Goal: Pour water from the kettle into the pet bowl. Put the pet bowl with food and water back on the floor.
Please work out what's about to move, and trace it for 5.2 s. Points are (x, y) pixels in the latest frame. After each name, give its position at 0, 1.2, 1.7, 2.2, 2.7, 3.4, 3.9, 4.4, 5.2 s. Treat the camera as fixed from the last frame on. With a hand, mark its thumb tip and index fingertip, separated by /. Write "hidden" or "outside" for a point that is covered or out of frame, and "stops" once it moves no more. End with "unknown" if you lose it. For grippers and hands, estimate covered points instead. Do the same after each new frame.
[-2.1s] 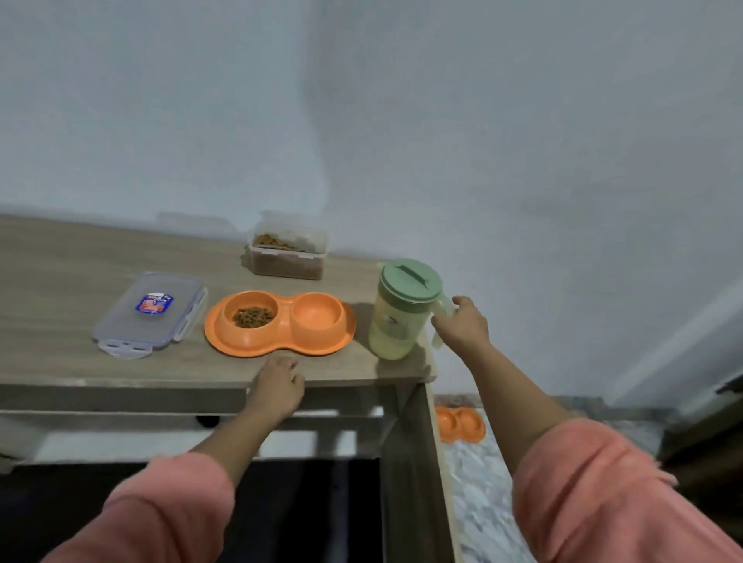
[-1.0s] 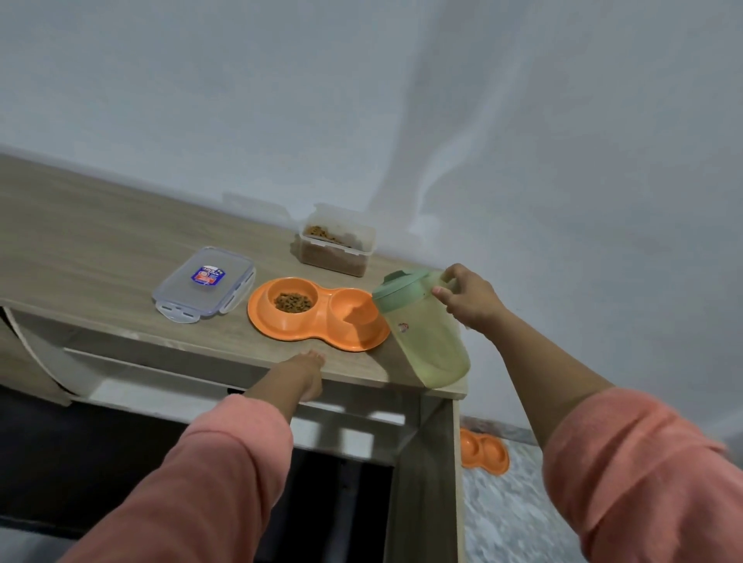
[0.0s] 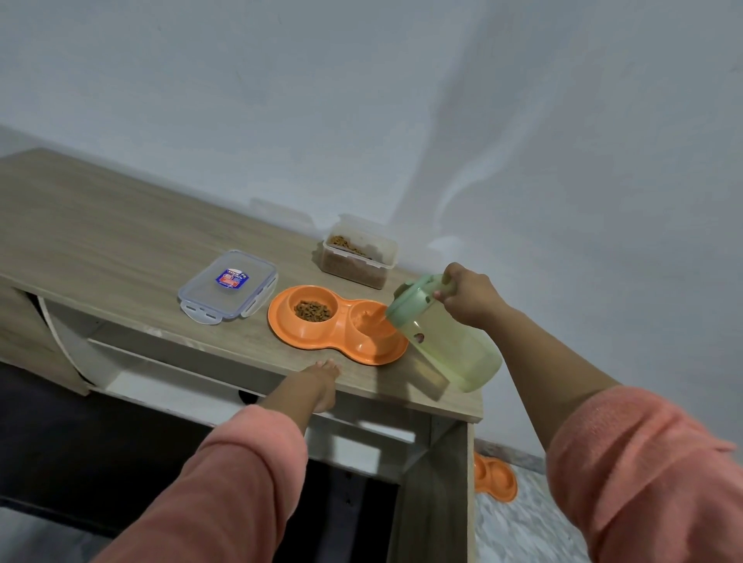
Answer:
orange double pet bowl: (339, 325) (339, 325) (339, 325) (338, 321) (335, 322) (338, 383) (440, 514) (575, 562) (658, 530)
left hand: (312, 390)/(335, 356) (317, 388)/(336, 357) (310, 371)/(302, 360) (298, 310)/(265, 322) (296, 309)/(272, 311) (296, 353)/(273, 354) (381, 457)/(349, 444) (510, 490)/(467, 469) (603, 504)/(555, 498)
right hand: (435, 291)/(444, 284) (488, 333)/(497, 330) (454, 398)/(453, 409) (380, 340)/(388, 365) (375, 337)/(387, 367) (379, 407)/(393, 448) outside outside outside

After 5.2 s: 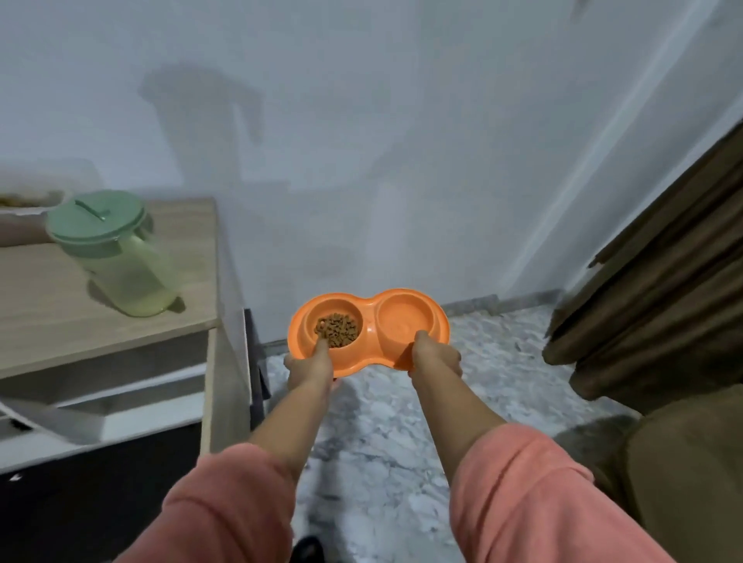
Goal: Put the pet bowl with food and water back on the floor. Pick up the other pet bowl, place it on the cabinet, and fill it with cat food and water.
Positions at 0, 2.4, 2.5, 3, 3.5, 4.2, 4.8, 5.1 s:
orange double pet bowl: (368, 331) (300, 366) stops
orange double pet bowl: (358, 350) (358, 350) (358, 350) (358, 350) (358, 350) (360, 350) (361, 340) (365, 315)
left hand: (323, 335)/(302, 350) (286, 373)/(280, 387) (286, 374)/(277, 389) (279, 379)/(278, 394) (337, 365)/(339, 371) (348, 355)/(342, 368) (343, 346)/(335, 361) (341, 320)/(331, 337)
right hand: (416, 335)/(434, 354) (319, 366)/(328, 371) (319, 365)/(327, 370) (322, 364)/(327, 371) (359, 357)/(361, 362) (369, 353)/(368, 355) (373, 345)/(373, 349) (378, 321)/(383, 331)

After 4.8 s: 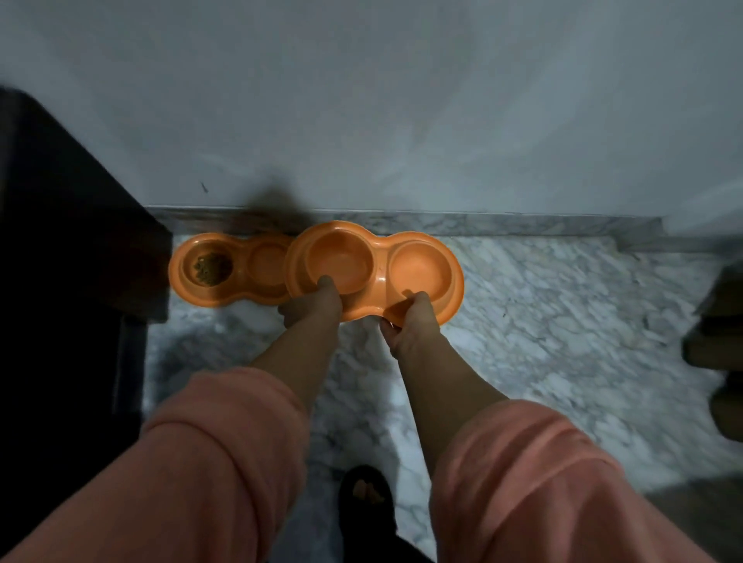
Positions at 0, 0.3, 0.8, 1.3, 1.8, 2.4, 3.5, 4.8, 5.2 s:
orange double pet bowl: (375, 273) (411, 243) hidden hidden hidden hidden hidden hidden hidden
left hand: (324, 277)/(299, 304) (299, 234)/(250, 289) unknown
right hand: (401, 291)/(398, 300) (468, 286)/(466, 310) unknown

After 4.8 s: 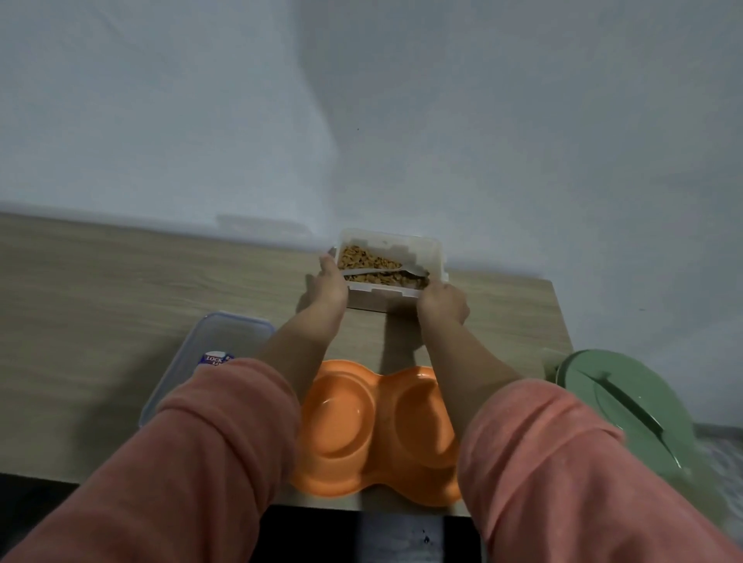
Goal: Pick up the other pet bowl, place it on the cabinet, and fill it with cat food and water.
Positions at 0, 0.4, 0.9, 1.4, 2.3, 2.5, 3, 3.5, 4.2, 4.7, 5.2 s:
clear cat food container: (389, 273) (373, 263) (296, 365) (273, 404) (286, 399) (289, 397) (258, 377) (212, 392) (199, 412) (206, 414) (206, 425)
metal spoon: (385, 272) (368, 261) (282, 371) (225, 428) (350, 389) (334, 392) (326, 364) (342, 351) (373, 364) (283, 380) (274, 411)
left hand: (315, 246)/(325, 277) (312, 236)/(334, 252) (228, 356)/(258, 350) (179, 398)/(236, 376) (197, 392)/(222, 358) (202, 390)/(220, 359) (172, 407)/(181, 376) (167, 444)/(120, 435) (152, 472)/(102, 457) (149, 473)/(79, 463) (142, 485)/(79, 469)
right hand: (447, 285)/(438, 290) (451, 283)/(438, 291) (371, 379)/(373, 372) (255, 430)/(231, 405) (407, 384)/(380, 381) (389, 389)/(362, 392) (395, 366)/(374, 368) (412, 347)/(390, 352) (426, 345)/(401, 351) (330, 354)/(306, 363) (318, 386)/(295, 403)

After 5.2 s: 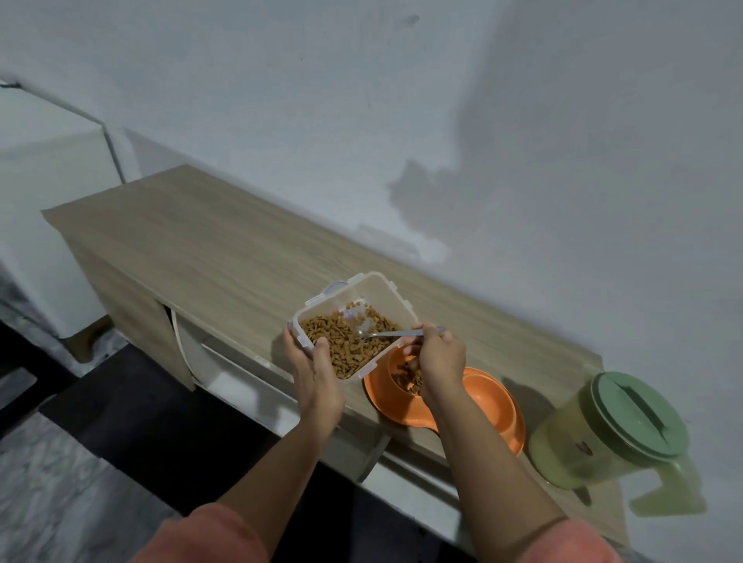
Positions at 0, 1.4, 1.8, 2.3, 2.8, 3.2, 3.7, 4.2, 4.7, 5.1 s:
clear cat food container: (354, 326) (342, 331) (353, 331) (355, 335) (347, 332) (339, 326) (343, 326) (343, 328) (361, 328) (426, 308)
metal spoon: (397, 333) (464, 332) (413, 324) (393, 334) (404, 328) (458, 335) (434, 313) (345, 326) (356, 335) (419, 307)
left hand: (321, 338)/(287, 318) (315, 348)/(283, 334) (324, 343)/(291, 321) (327, 343)/(291, 322) (314, 345)/(285, 328) (316, 342)/(282, 331) (315, 341)/(283, 330) (303, 342)/(280, 328) (323, 326)/(319, 317) (401, 282)/(384, 287)
right hand: (429, 327)/(414, 331) (495, 333)/(480, 330) (444, 319)/(428, 321) (420, 333)/(407, 339) (447, 330)/(434, 332) (504, 342)/(490, 340) (453, 317)/(443, 309) (332, 367)/(328, 342) (409, 325)/(434, 303) (484, 328)/(466, 333)

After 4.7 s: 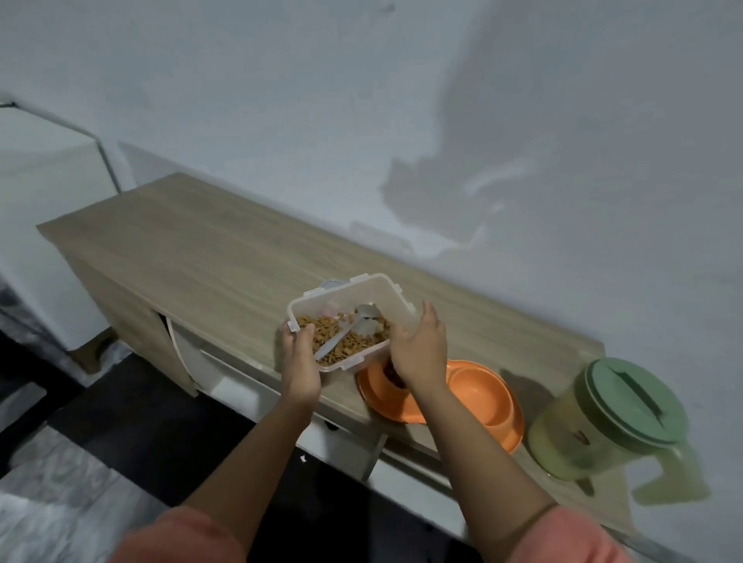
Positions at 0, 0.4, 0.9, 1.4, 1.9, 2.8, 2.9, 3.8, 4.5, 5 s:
green lidded water pitcher: (605, 420) (605, 420) (605, 420) (605, 420) (605, 420) (575, 431) (580, 422) (567, 412) (562, 431) (559, 428)
clear cat food container: (352, 324) (419, 301) (460, 297) (467, 288) stops
metal spoon: (346, 331) (411, 301) (460, 292) (466, 286) (464, 278) hidden hidden hidden hidden hidden
left hand: (313, 324)/(310, 315) (391, 276)/(377, 282) (429, 267)/(426, 272) (439, 259)/(436, 274) (414, 252)/(411, 266) (439, 432)/(437, 427) (443, 438)/(439, 434) (419, 461)/(419, 442) (417, 456)/(422, 422) (414, 463)/(420, 426)
right hand: (399, 319)/(425, 296) (478, 319)/(461, 326) (509, 316)/(496, 321) (515, 307)/(500, 311) (510, 293)/(522, 299) (622, 379)/(619, 363) (649, 393)/(651, 374) (656, 441)/(661, 439) (613, 408)/(599, 396) (604, 398)/(593, 389)

